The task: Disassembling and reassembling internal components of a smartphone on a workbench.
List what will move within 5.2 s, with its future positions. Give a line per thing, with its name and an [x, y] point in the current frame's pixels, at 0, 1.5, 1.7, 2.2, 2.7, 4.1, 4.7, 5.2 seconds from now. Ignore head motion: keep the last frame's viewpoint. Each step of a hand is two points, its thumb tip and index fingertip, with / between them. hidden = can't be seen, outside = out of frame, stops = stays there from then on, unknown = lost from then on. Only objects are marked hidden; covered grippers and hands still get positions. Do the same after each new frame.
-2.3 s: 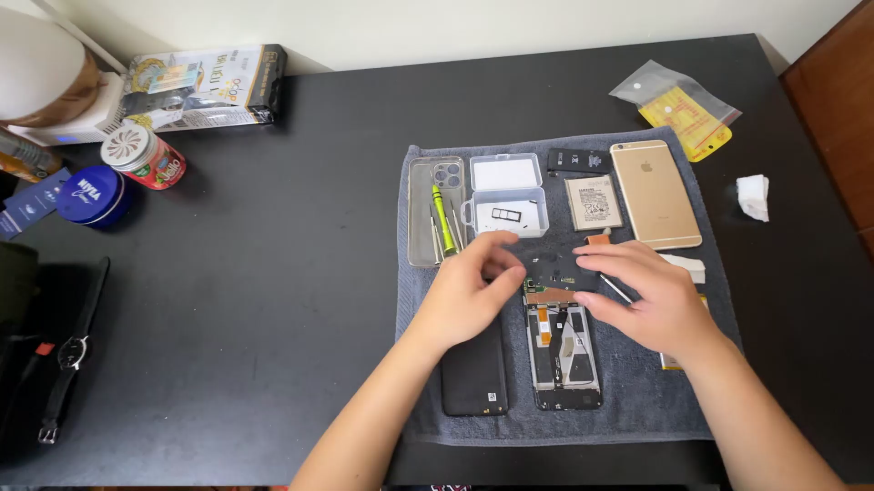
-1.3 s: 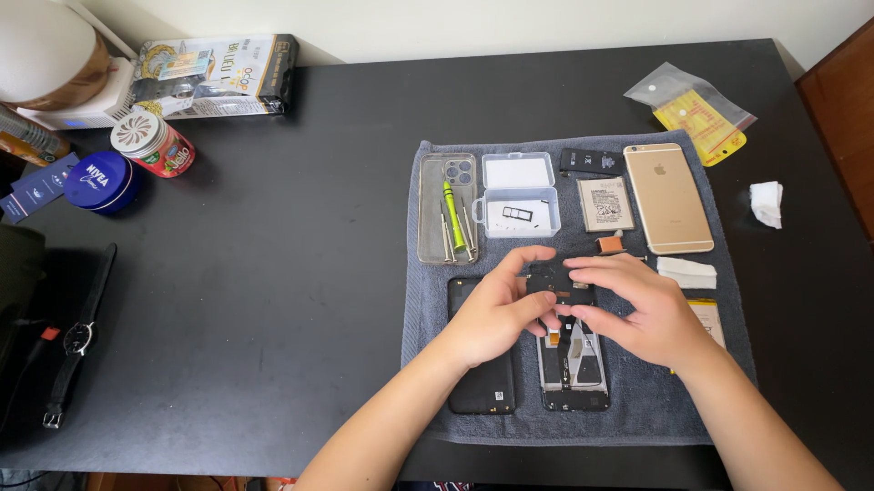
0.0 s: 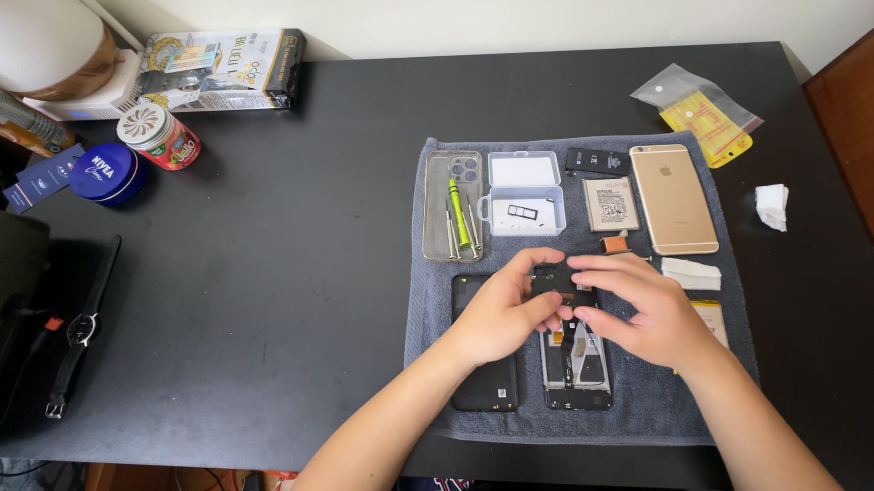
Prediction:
right hand: [578, 310]/[573, 282] [572, 306]/[571, 310] stops

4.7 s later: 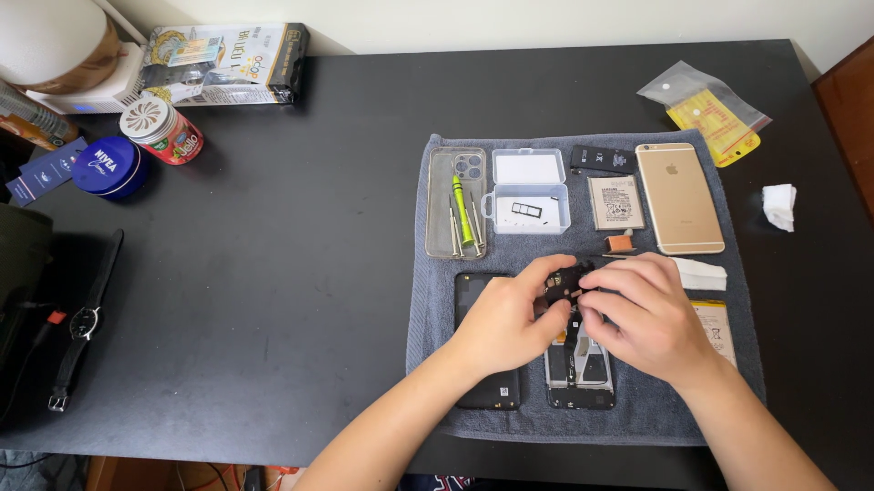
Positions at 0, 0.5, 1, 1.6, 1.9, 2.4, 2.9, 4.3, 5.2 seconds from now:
black plastic motherboard cover: [567, 282] [569, 284] [570, 281] [568, 285] [564, 289] [570, 306] [565, 304] [553, 258] [547, 205]
left hand: [562, 308]/[571, 261] [563, 310]/[573, 264] [559, 309]/[572, 263] [558, 308]/[571, 264] [552, 305]/[563, 270] [554, 318]/[568, 284] [550, 316]/[563, 284] [537, 287]/[538, 237] [523, 289]/[521, 267]
right hand: [587, 294]/[584, 305] [591, 299]/[579, 307] [592, 299]/[576, 304] [592, 297]/[577, 302] [602, 284]/[597, 279] [556, 212]/[549, 199] [543, 210]/[534, 201] [573, 283]/[572, 239] [566, 230]/[566, 190]

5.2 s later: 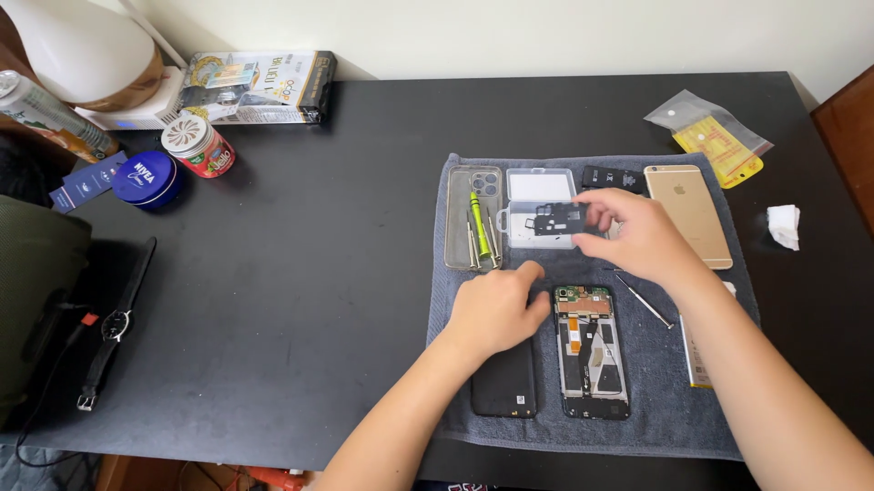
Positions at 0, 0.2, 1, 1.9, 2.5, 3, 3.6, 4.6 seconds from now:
black plastic motherboard cover: [561, 220] [547, 221] [542, 229] stops
left hand: [539, 299]/[536, 278] [536, 299]/[533, 280] [534, 300]/[530, 290] [534, 308]/[529, 297] [565, 321]/[555, 325] [561, 327]/[559, 323] stops
right hand: [579, 243]/[579, 205] [565, 244]/[563, 206] [623, 259]/[612, 239] [623, 315]/[612, 299] [618, 317]/[614, 310] [618, 315]/[619, 305] [618, 317]/[621, 306] [615, 323]/[616, 304]

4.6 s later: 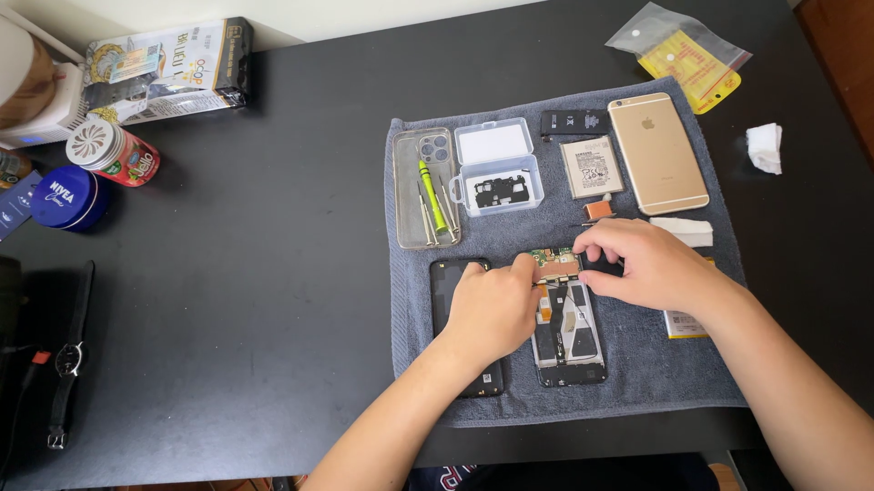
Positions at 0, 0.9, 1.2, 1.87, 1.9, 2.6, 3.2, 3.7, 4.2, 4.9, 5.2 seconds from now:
left hand: [531, 293]/[531, 283] [535, 295]/[530, 288] [535, 295]/[531, 286] [539, 300]/[537, 295] [538, 301]/[538, 296] [504, 278]/[500, 272] [506, 283]/[497, 282] stops

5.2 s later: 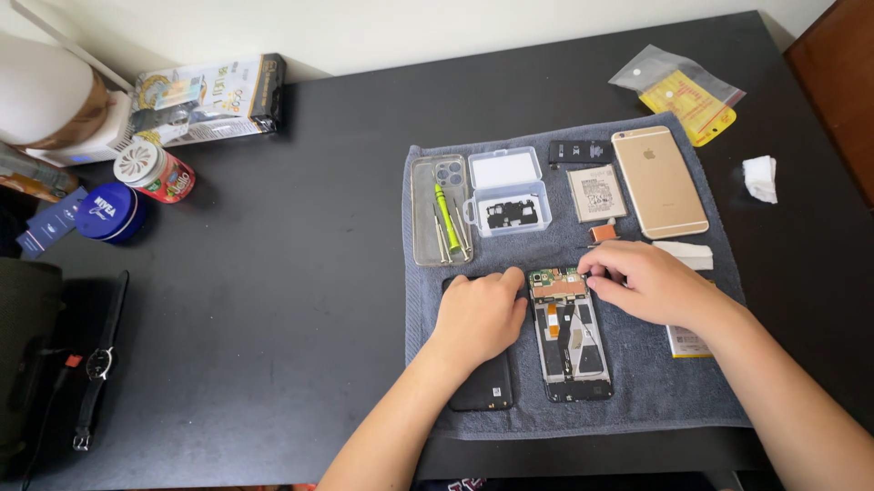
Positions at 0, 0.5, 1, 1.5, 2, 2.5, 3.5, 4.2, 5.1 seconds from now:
right hand: [592, 283]/[586, 282] [592, 286]/[586, 283] [592, 286]/[589, 284] [592, 288]/[591, 286] [581, 302]/[571, 304] [579, 302]/[564, 298] [582, 304]/[552, 294] [575, 309]/[567, 299] [576, 304]/[569, 303]

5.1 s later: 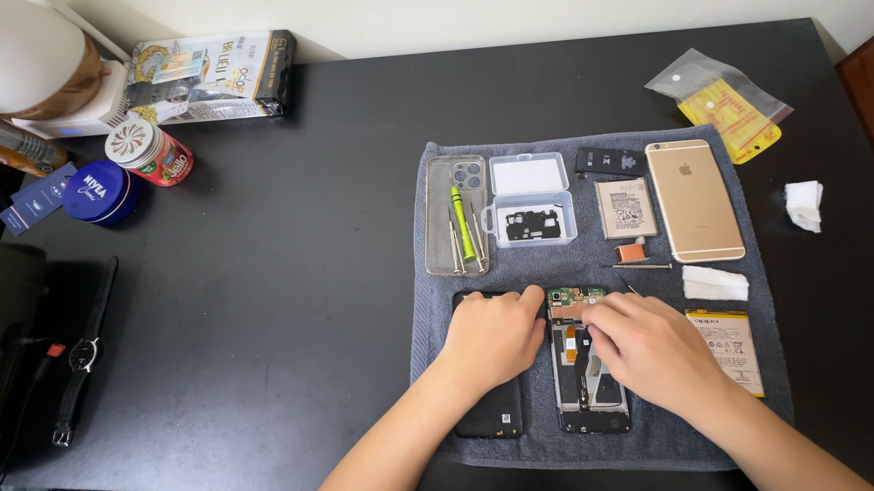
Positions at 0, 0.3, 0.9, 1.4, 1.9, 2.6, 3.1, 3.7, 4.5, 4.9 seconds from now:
right hand: [595, 325]/[587, 323] [595, 330]/[593, 340] [596, 338]/[589, 338] [597, 338]/[573, 325] [600, 333]/[572, 324] [594, 335]/[567, 318] [595, 340]/[566, 316] [604, 327]/[581, 315] [599, 332]/[606, 342] [596, 346]/[603, 352]

